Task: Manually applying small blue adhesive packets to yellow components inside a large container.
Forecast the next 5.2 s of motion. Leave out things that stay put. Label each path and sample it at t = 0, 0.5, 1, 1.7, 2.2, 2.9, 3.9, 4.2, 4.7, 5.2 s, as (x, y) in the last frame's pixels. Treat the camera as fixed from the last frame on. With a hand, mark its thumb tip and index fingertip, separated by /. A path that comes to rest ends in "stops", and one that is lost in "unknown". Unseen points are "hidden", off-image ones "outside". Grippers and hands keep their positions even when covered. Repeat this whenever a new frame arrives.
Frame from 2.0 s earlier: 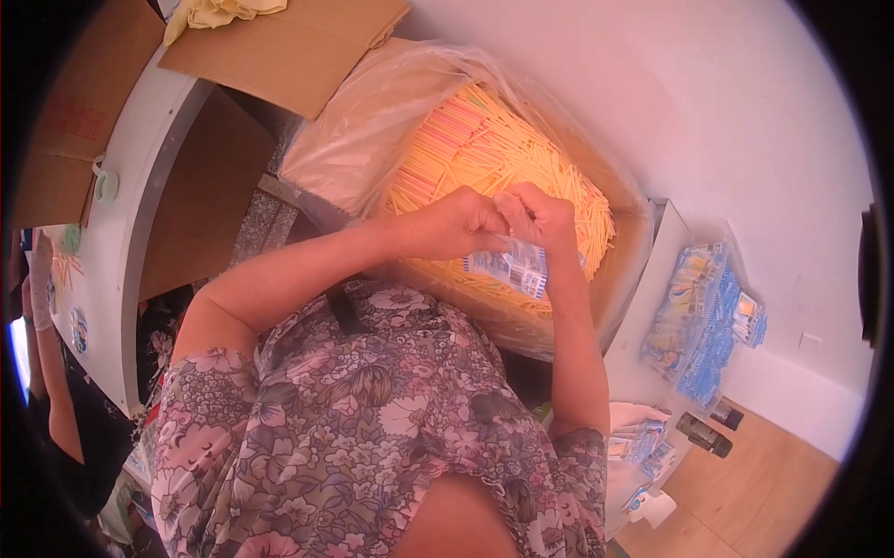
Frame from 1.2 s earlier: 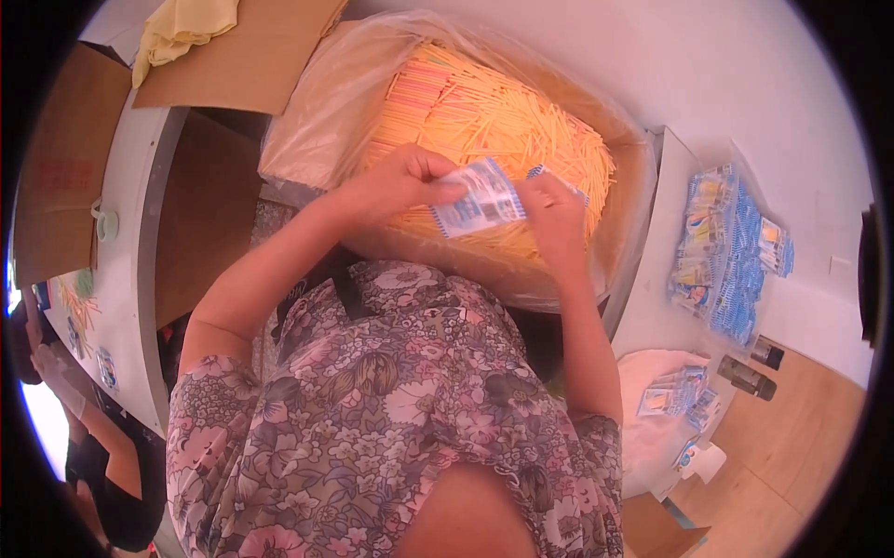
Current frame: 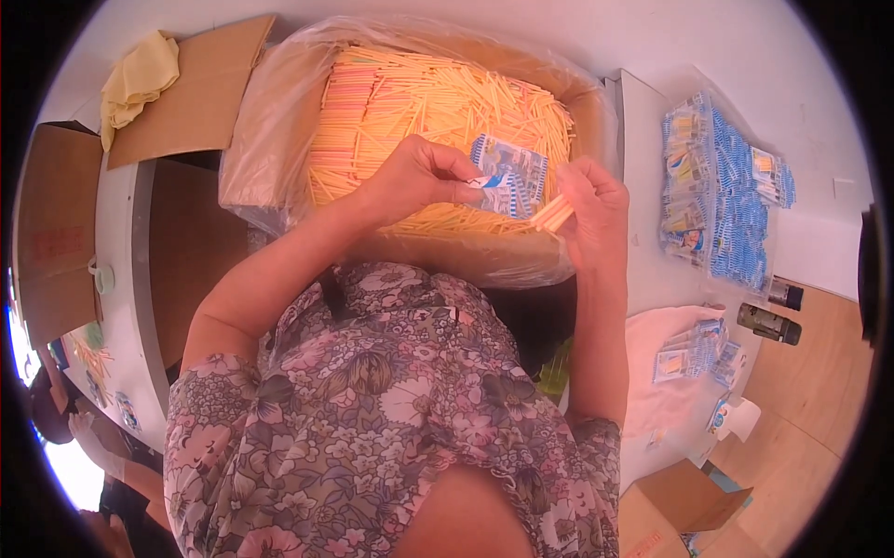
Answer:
blue and clear plastic packet: (497, 193) (473, 175) (383, 120) (377, 117) (391, 118) (409, 136) (402, 152) stops
few yellow sticks: hidden hidden hidden hidden hidden (494, 103) (460, 102) (473, 121) (483, 110) (468, 111)
left hand: (471, 196)/(478, 187) (463, 173)/(472, 175) (374, 117)/(395, 117) (373, 117)/(391, 115) (384, 118)/(401, 118) (405, 136)/(417, 137) (411, 138)/(427, 141) stops
right hand: (561, 169)/(565, 186) (516, 148)/(517, 150) (448, 174)/(448, 165) (444, 162)/(443, 160) (457, 158)/(456, 159) (481, 112)/(485, 107) (446, 120)/(456, 113) (459, 137)/(466, 129) (471, 124)/(477, 115) (449, 132)/(459, 121)

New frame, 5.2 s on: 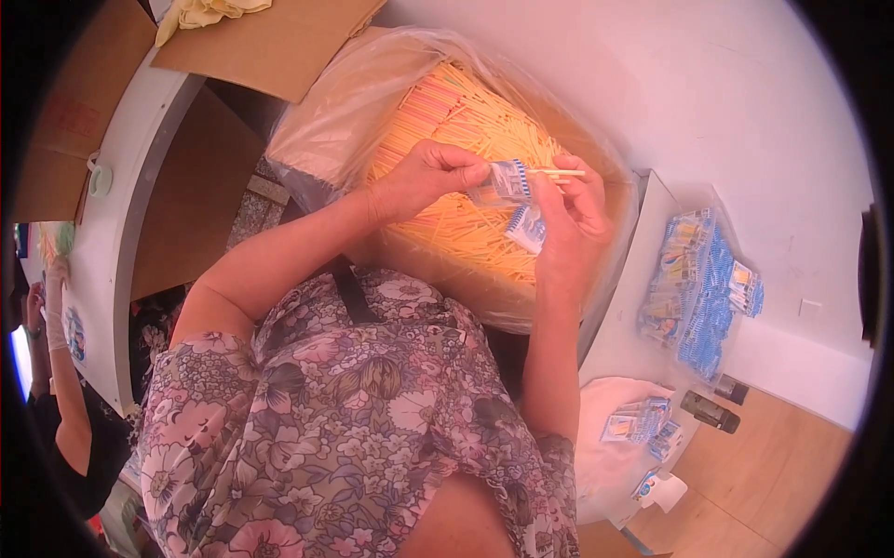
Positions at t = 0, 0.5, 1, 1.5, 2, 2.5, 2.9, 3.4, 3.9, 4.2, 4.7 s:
blue and clear plastic packet: (499, 184) (494, 182) (598, 258) (631, 429) (635, 426) (643, 421) stops
blue and clear plastic packet: (527, 229) (527, 229) (527, 229) (527, 229) (527, 229) (550, 237) (517, 79) (392, 74) (397, 99) (394, 95) (469, 166)
few yellow sticks: (555, 173) (520, 175) hidden hidden hidden hidden hidden hidden hidden hidden hidden
left hand: (484, 170)/(494, 177) (485, 166)/(497, 173) (542, 253)/(549, 240) (525, 206)/(539, 193) (539, 227)/(554, 212) (568, 215)/(573, 214) (518, 83)/(517, 78) (382, 67)/(394, 67) (378, 90)/(388, 88) (376, 84)/(387, 80) (462, 151)/(473, 150)
right hand: (533, 183)/(543, 178) (525, 183)/(536, 163) (581, 265)/(592, 249) (626, 429)/(640, 435) (646, 400)/(656, 398) (612, 274)/(624, 265) (530, 162)/(532, 155) (463, 124)/(465, 116) (458, 111)/(460, 104) (479, 118)/(477, 123) (501, 100)/(483, 106)

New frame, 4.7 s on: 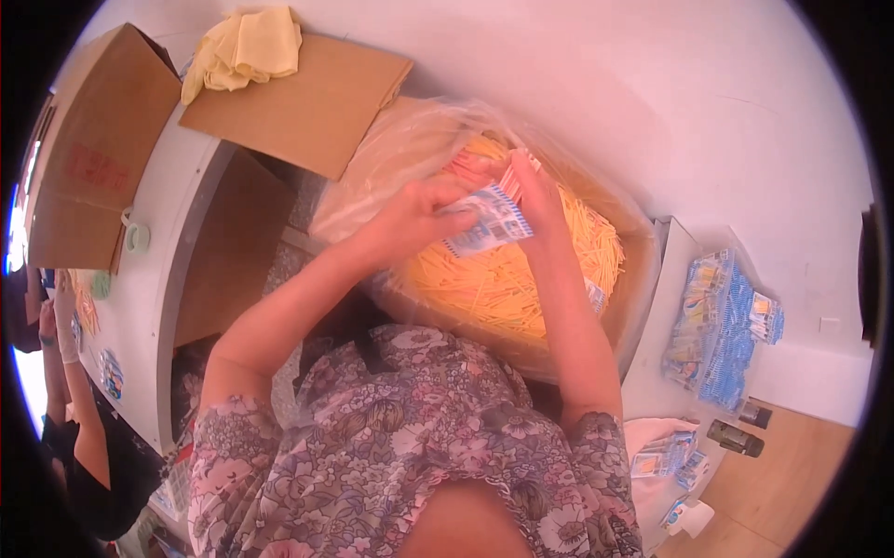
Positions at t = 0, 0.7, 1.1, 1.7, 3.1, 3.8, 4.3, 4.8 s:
blue and clear plastic packet: (486, 220) (522, 300) (539, 278) (529, 260) (564, 307) (630, 463) (647, 466) (647, 466)
blue and clear plastic packet: (594, 294) (594, 294) (594, 294) (594, 294) (594, 294) (594, 294) (599, 307) (559, 292)
bunch of yellow and pink sticks: (514, 177) (544, 255) (558, 278) (571, 302) hidden hidden hidden hidden
left hand: (474, 217)/(486, 212) (526, 288)/(539, 278) (531, 272)/(534, 278) (529, 253)/(530, 262) (555, 295)/(555, 297) (550, 259)/(562, 242) (575, 264)/(577, 260) (534, 277)/(530, 271)
right hand: (515, 153)/(497, 159) (518, 248)/(538, 250) (544, 304)/(554, 307) (573, 284)/(572, 285) (582, 311)/(596, 300) (644, 468)/(648, 464) (636, 383)/(651, 378) (556, 280)/(565, 283)

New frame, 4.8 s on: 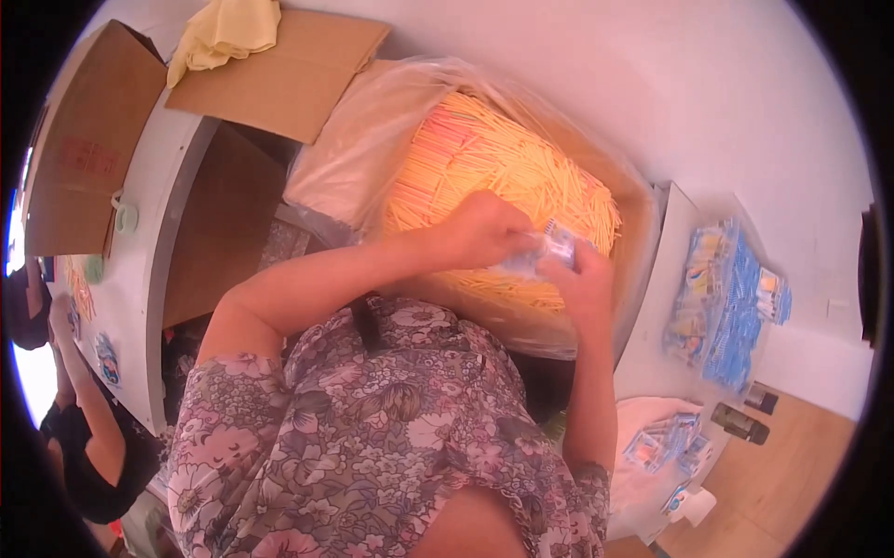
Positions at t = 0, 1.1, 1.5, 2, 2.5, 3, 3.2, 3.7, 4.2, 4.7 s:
blue and clear plastic packet: (542, 250) (480, 245) (483, 249) (501, 254) (534, 285) (547, 326) (570, 333) (547, 260) (534, 212) (558, 216)
bunch of yellow sticks: hidden (532, 137) (539, 155) (530, 188) (542, 222) (580, 287) (614, 347) (581, 477) stops
left hand: (524, 245)/(520, 239) (466, 236)/(460, 233) (467, 239)/(463, 236) (490, 245)/(488, 246) (527, 271)/(526, 274) (555, 324)/(556, 318) (579, 331)/(576, 332) (563, 256)/(569, 258) (549, 202)/(556, 214) (549, 236)/(570, 214)
right hand: (547, 248)/(557, 252) (527, 145)/(535, 145) (532, 130)/(528, 138) (547, 148)/(528, 164) (522, 211)/(514, 206) (570, 290)/(572, 284) (616, 343)/(618, 343) (584, 469)/(582, 474) stops

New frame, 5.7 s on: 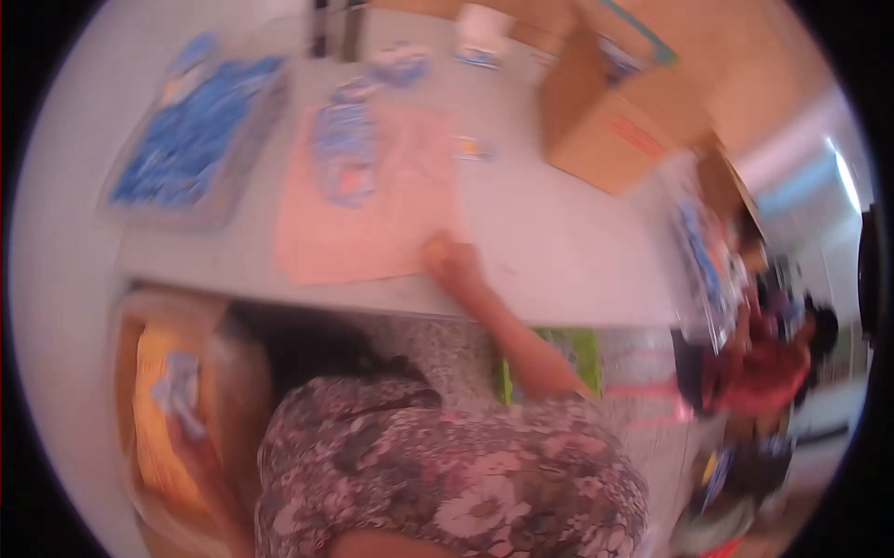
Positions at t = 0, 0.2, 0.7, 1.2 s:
blue and clear plastic packet: (184, 416) (193, 408) (193, 387) (179, 411)
bunch of yellow sticks: (436, 252) (379, 275) (186, 357) (147, 394)
left hand: (179, 420)/(176, 406) (189, 414)/(193, 411) (195, 409)/(189, 402) (189, 422)/(184, 413)
right hand: (423, 250)/(427, 247) (409, 233)/(418, 229) (170, 356)/(181, 357) (147, 411)/(150, 402)

